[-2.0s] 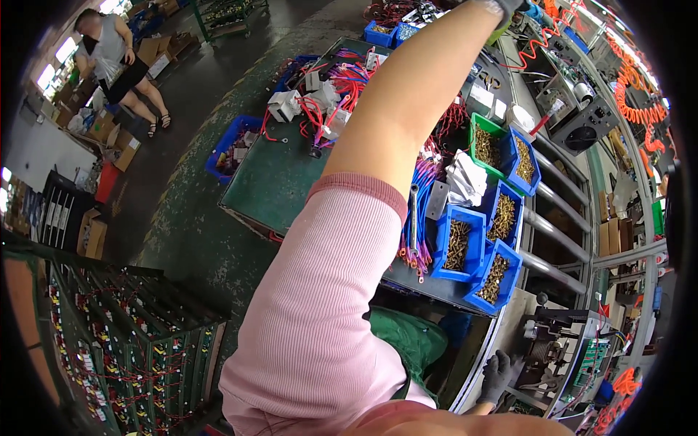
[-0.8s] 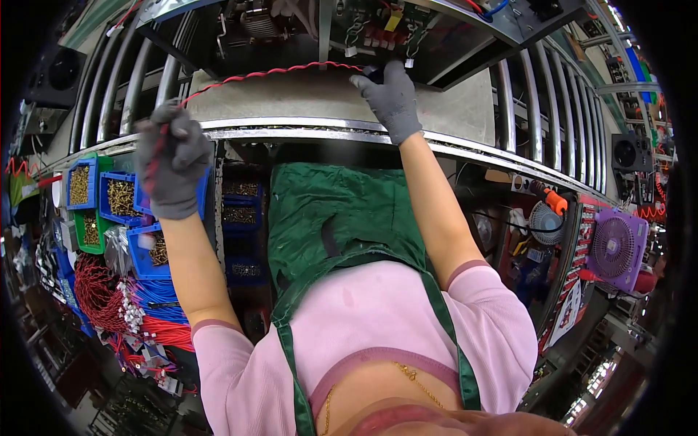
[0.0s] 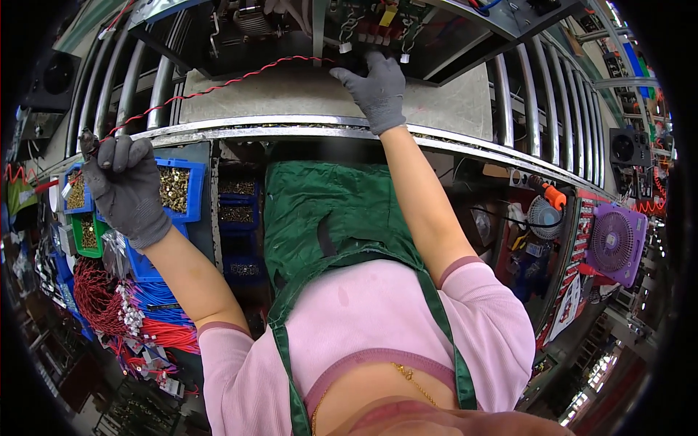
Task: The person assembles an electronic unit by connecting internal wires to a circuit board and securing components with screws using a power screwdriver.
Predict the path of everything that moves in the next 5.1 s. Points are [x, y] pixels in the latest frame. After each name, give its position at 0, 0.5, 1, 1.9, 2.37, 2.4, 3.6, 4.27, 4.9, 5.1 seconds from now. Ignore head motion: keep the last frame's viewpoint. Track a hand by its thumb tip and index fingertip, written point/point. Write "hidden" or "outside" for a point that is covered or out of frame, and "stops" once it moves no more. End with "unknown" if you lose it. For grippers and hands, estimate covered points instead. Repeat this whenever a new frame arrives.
red and black twisted wire: [216, 87] [256, 107] [336, 74] [313, 86] outside outside hidden outside stops
left hand: [83, 176]/[85, 138] [136, 118]/[133, 98] [330, 4]/outside outside unknown
right hand: [335, 73]/[362, 59] [351, 83]/[359, 74] [361, 15]/[347, 20] outside [397, 72]/[395, 61] [405, 75]/[407, 62] [526, 172]/[534, 164] [492, 194]/[494, 188] [475, 135]/[473, 123] [458, 50]/[459, 39]

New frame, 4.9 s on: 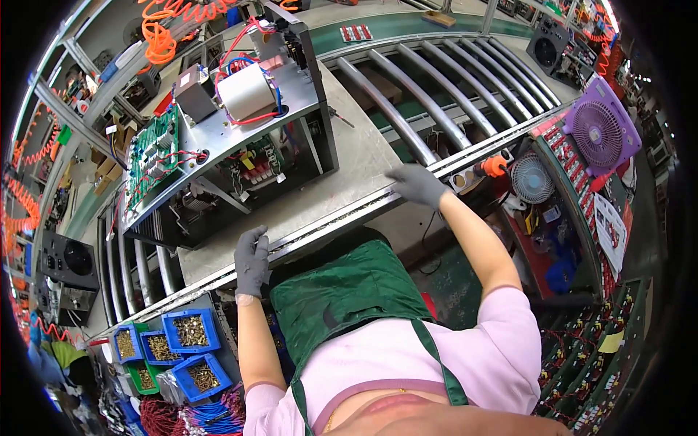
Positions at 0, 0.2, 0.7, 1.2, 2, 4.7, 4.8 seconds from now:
silver pneumatic screwdriver with orange hose: [333, 112] [333, 112] [347, 106] [390, 216] [309, 272] [339, 284] [338, 285]
left hand: [264, 239]/[263, 231] [278, 243]/[276, 239] [280, 243]/[280, 241] [392, 246]/[390, 209] [339, 255]/[336, 247] [118, 318]/[111, 310] [130, 300]/[125, 289]
right hand: [393, 184]/[387, 175] [342, 128]/[339, 119] [345, 114]/[345, 117] [369, 245]/[367, 219] [376, 290]/[362, 271] [370, 294]/[346, 264] [367, 292]/[345, 257]

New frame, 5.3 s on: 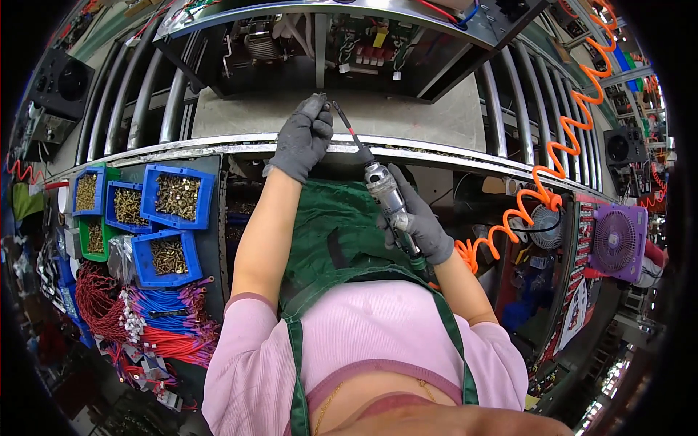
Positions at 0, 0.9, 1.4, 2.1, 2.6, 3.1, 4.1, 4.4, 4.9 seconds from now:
silver pneumatic screwdriver with orange hose: [389, 204] [385, 205] [376, 150] [357, 145] [356, 143] [367, 175] [366, 187] [368, 189] [374, 161]
left hand: [316, 97]/[321, 96] [334, 86]/[340, 98] [332, 34]/[339, 50] [357, 73]/[362, 75] [370, 75]/[376, 81] [362, 99]/[367, 103] [319, 80]/[323, 87] [327, 77]/[325, 92] [344, 89]/[353, 93]
right hand: [396, 223]/[390, 171] [404, 217]/[383, 173] [373, 158]/[383, 118] [377, 140]/[347, 130] [380, 135]/[350, 125] [378, 189]/[380, 141] [367, 202]/[373, 150] [373, 205]/[371, 156] [376, 172]/[383, 129]

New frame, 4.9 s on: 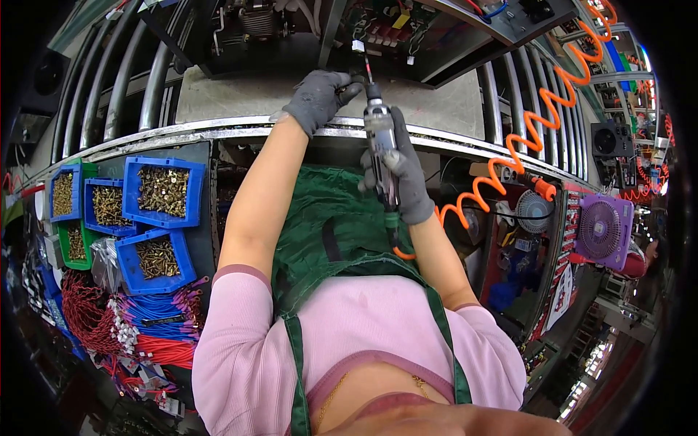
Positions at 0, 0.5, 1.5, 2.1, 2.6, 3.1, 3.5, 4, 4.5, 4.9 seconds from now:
silver pneumatic screwdriver with orange hose: [382, 147] [368, 132] [391, 184] [398, 187] [415, 182] [429, 167] [425, 157] [416, 150] [416, 141] [401, 137]
left hand: [345, 69]/[354, 75] [329, 73]/[335, 77] [344, 63]/[353, 73] [355, 74]/[358, 89] [376, 68]/[380, 84] [393, 56]/[378, 51] [388, 60]/[378, 54] [399, 66]/[380, 67] [388, 66]/[374, 63] [399, 60]/[380, 60]
right hand: [387, 160]/[389, 114] [376, 135]/[379, 98] [394, 196]/[393, 145] [412, 201]/[395, 153] [428, 194]/[417, 150] [442, 177]/[431, 139] [435, 165]/[426, 130] [423, 156]/[419, 121] [428, 148]/[415, 114] [415, 139]/[410, 108]

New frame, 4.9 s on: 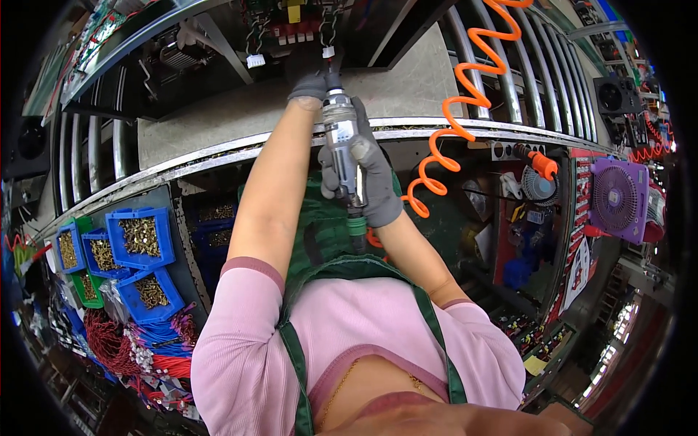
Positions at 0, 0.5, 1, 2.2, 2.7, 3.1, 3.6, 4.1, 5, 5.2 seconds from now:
silver pneumatic screwdriver with orange hose: [344, 142] [340, 142] [359, 179] [355, 188] [350, 187] [349, 191] [350, 181] [344, 162] [324, 141] [287, 156]
left hand: [343, 47]/[325, 52] [340, 56]/[322, 55] [296, 80]/[301, 73] [290, 71]/[296, 85] [282, 76]/[293, 86] [284, 81]/[294, 93] [276, 80]/[284, 91] [285, 64]/[276, 64] [288, 69]/[278, 76] [284, 73]/[277, 75]
right hand: [354, 144]/[355, 103] [347, 135]/[349, 99] [370, 193]/[362, 139] [368, 201]/[349, 147] [348, 208]/[346, 147] [362, 208]/[342, 154] [357, 200]/[343, 146] [345, 177]/[343, 123] [313, 149]/[325, 97] [282, 149]/[295, 104]

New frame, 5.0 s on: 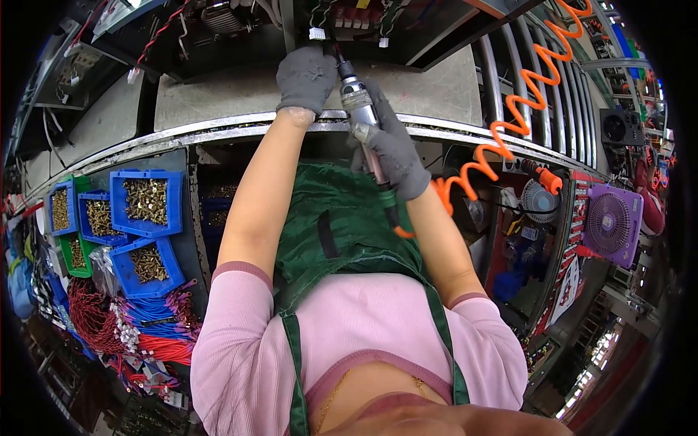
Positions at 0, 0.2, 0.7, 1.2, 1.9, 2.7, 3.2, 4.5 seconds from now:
silver pneumatic screwdriver with orange hose: [363, 125] [326, 134] [326, 130] [328, 130] [387, 181] [411, 182] [421, 185] [446, 181]
left hand: [330, 53]/[316, 58] [324, 56]/[315, 58] [322, 59]/[315, 58] [301, 86]/[306, 82] [339, 69]/[345, 71] [365, 58]/[369, 67] [384, 58]/[385, 71] [384, 21]/[387, 28]
right hand: [355, 131]/[366, 85] [327, 125]/[339, 86] [321, 121]/[337, 81] [328, 123]/[338, 83] [399, 195]/[388, 136] [410, 199]/[408, 145] [432, 198]/[414, 143] [463, 204]/[443, 140]

